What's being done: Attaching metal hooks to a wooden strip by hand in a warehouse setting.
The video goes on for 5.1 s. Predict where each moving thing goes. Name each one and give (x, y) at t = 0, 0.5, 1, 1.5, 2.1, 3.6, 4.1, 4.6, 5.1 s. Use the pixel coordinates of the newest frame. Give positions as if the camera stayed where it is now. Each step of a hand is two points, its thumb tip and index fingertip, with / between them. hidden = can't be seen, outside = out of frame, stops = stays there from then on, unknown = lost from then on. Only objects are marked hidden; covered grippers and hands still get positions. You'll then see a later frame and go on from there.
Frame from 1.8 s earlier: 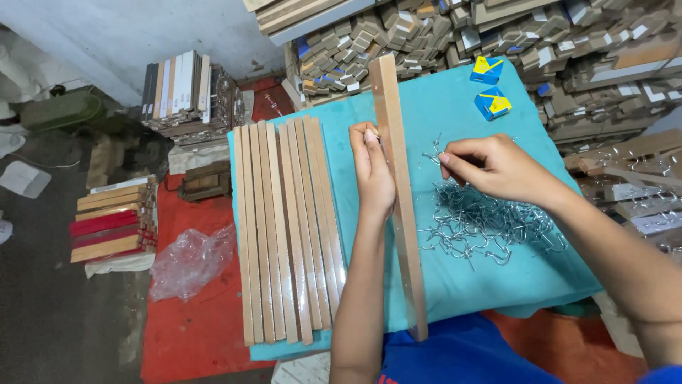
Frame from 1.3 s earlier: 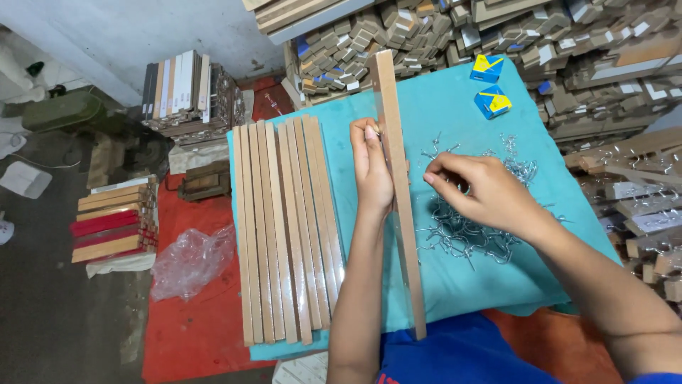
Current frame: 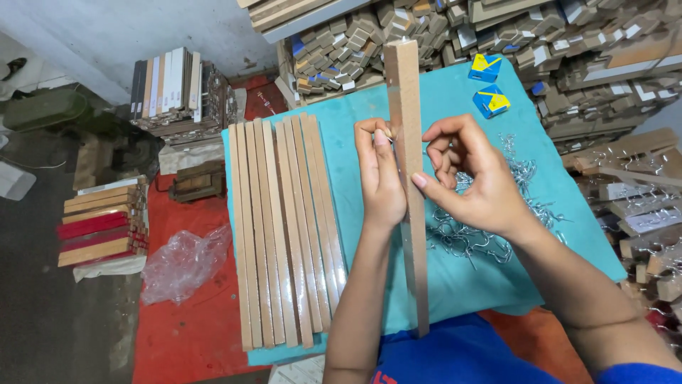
long wooden strip: (412, 190) (409, 190) (386, 196) (382, 198) (382, 195) (428, 169) (422, 170) stops
small metal screw hook: (389, 137) (385, 139) (357, 128) (349, 128) (351, 126) hidden (442, 90) (422, 82) (423, 84)
left hand: (375, 135)/(387, 139) (372, 136)/(383, 140) (348, 127)/(359, 130) (341, 129)/(351, 130) (342, 129)/(353, 130) (400, 102)/(403, 106) (406, 105)/(400, 87) (424, 114)/(391, 83) (427, 111)/(393, 82)
right hand: (416, 177)/(427, 137) (415, 192)/(424, 153) (406, 259)/(413, 222) (418, 310)/(416, 266) (422, 274)/(420, 241) (417, 85)/(412, 79) (450, 87)/(454, 76) (424, 80)/(422, 75) (426, 82)/(428, 79)

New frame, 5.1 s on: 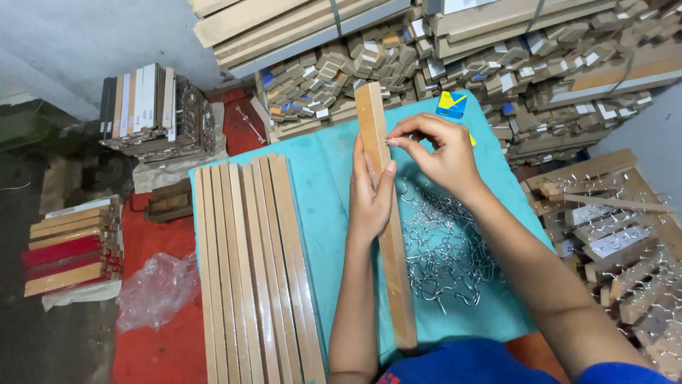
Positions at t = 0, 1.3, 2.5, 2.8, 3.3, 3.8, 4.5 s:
right hand: (390, 138)/(392, 137) (387, 143)/(390, 143) (392, 148)/(398, 151) (393, 154)/(393, 139) (393, 153)/(396, 153) (406, 145)/(405, 145) (401, 149)/(403, 152)

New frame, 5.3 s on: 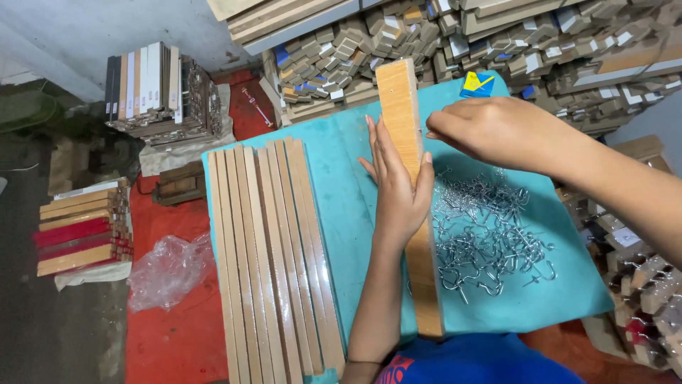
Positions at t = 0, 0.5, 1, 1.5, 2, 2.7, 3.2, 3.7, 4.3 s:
small metal screw hook: (426, 132) (422, 127) (423, 132) (424, 130) (427, 133) (422, 130) (415, 131) (411, 127) (405, 126)
right hand: (441, 130)/(443, 128) (425, 130)/(426, 155) (430, 131)/(438, 143) (444, 124)/(447, 128) (431, 135)/(439, 142) (429, 134)/(425, 124) (418, 133)/(426, 144) (412, 124)/(425, 146) (410, 127)/(413, 137)

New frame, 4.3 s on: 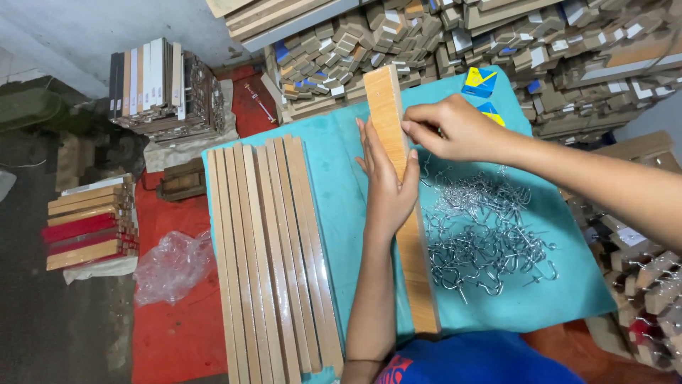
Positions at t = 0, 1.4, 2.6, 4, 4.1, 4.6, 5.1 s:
long wooden strip: (405, 205) (388, 212) (396, 222) (395, 199) stops
small metal screw hook: (404, 125) (370, 140) hidden hidden hidden hidden hidden
small metal screw hook: hidden hidden (444, 161) (412, 248) (415, 257) (419, 262) (414, 256)
left hand: (413, 157)/(371, 121) (374, 147)/(355, 131) (411, 261)/(391, 229) (404, 244)/(393, 215) (404, 248)/(393, 217) (413, 284)/(413, 256) (412, 290)/(414, 265)
right hand: (410, 126)/(413, 136) (451, 165)/(452, 162) (447, 164)/(449, 164) (418, 258)/(417, 256) (419, 267)/(422, 268) (428, 269)/(423, 264) (421, 261)/(417, 255)

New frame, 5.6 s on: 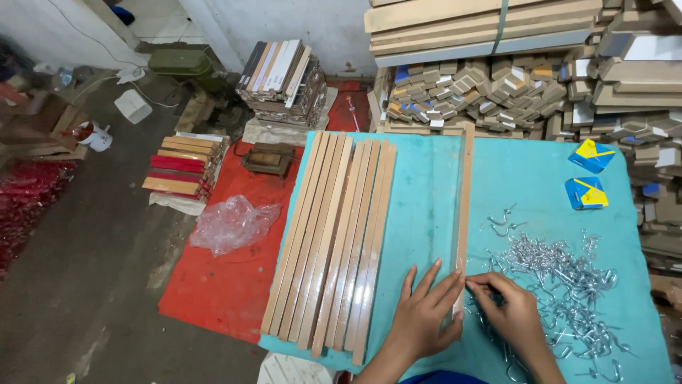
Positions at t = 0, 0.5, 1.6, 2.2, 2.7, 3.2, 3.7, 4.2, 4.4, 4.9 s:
small metal screw hook: (466, 279) (460, 279) (458, 284) (456, 290) stops
left hand: (460, 312)/(465, 278) (460, 315)/(463, 283) (465, 321)/(453, 269) (459, 325)/(453, 270) (468, 320)/(454, 271) stops
right hand: (472, 288)/(467, 281) (467, 287)/(463, 280) (458, 286)/(461, 287) (458, 292)/(461, 295) (456, 294)/(458, 292) (455, 303)/(468, 300) (460, 295)/(475, 308) (461, 301)/(463, 298) (457, 298)/(475, 305) (465, 299)/(457, 293)

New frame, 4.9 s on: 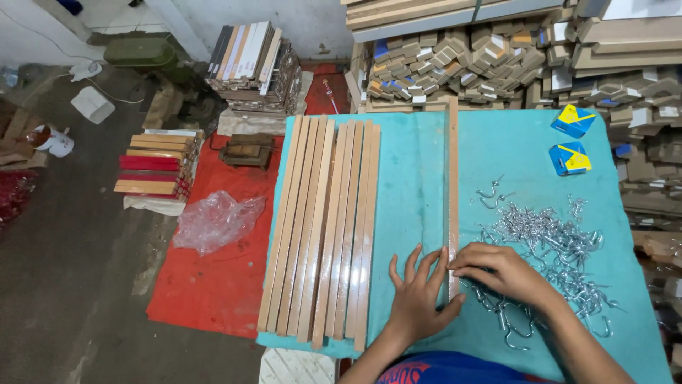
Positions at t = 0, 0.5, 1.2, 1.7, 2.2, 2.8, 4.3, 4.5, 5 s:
small metal screw hook: (451, 269) (445, 261) (452, 261) (450, 266) (444, 260) (450, 255) (445, 258) (449, 258) (443, 259)
right hand: (459, 274)/(450, 270) (444, 265)/(460, 278) (450, 268)/(451, 269) (452, 274)/(455, 273) (452, 265)/(447, 265) (455, 269)/(453, 261) (447, 265)/(449, 263) (451, 262)/(454, 270) (456, 262)/(449, 263)

